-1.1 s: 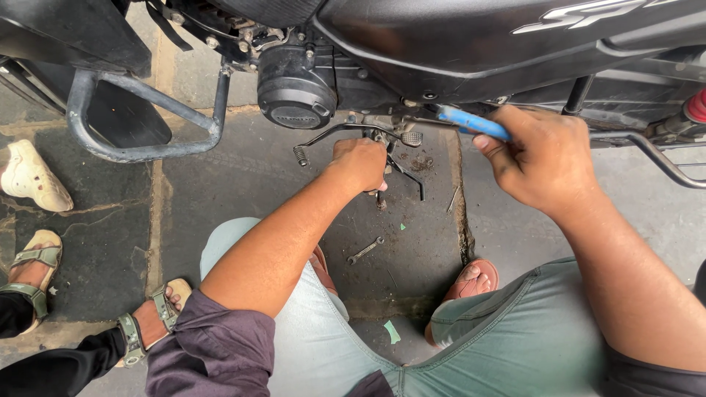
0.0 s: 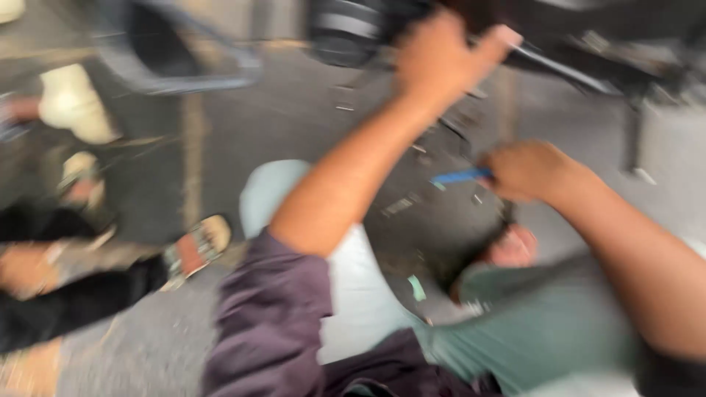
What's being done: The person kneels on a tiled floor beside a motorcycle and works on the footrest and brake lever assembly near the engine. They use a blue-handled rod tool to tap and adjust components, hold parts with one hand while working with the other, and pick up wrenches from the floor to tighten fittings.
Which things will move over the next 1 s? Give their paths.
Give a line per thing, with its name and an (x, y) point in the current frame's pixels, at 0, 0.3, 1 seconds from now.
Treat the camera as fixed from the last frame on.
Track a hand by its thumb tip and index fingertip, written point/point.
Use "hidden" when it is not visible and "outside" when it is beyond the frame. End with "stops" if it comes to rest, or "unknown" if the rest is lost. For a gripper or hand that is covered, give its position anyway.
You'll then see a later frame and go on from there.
blue-handled rod tool: (463, 175) (520, 192) (528, 163)
left hand: (519, 49)/(474, 47) (485, 47)/(465, 45) (102, 100)/(111, 105)
right hand: (489, 186)/(493, 175) (530, 199)/(528, 187) (541, 169)/(537, 160)

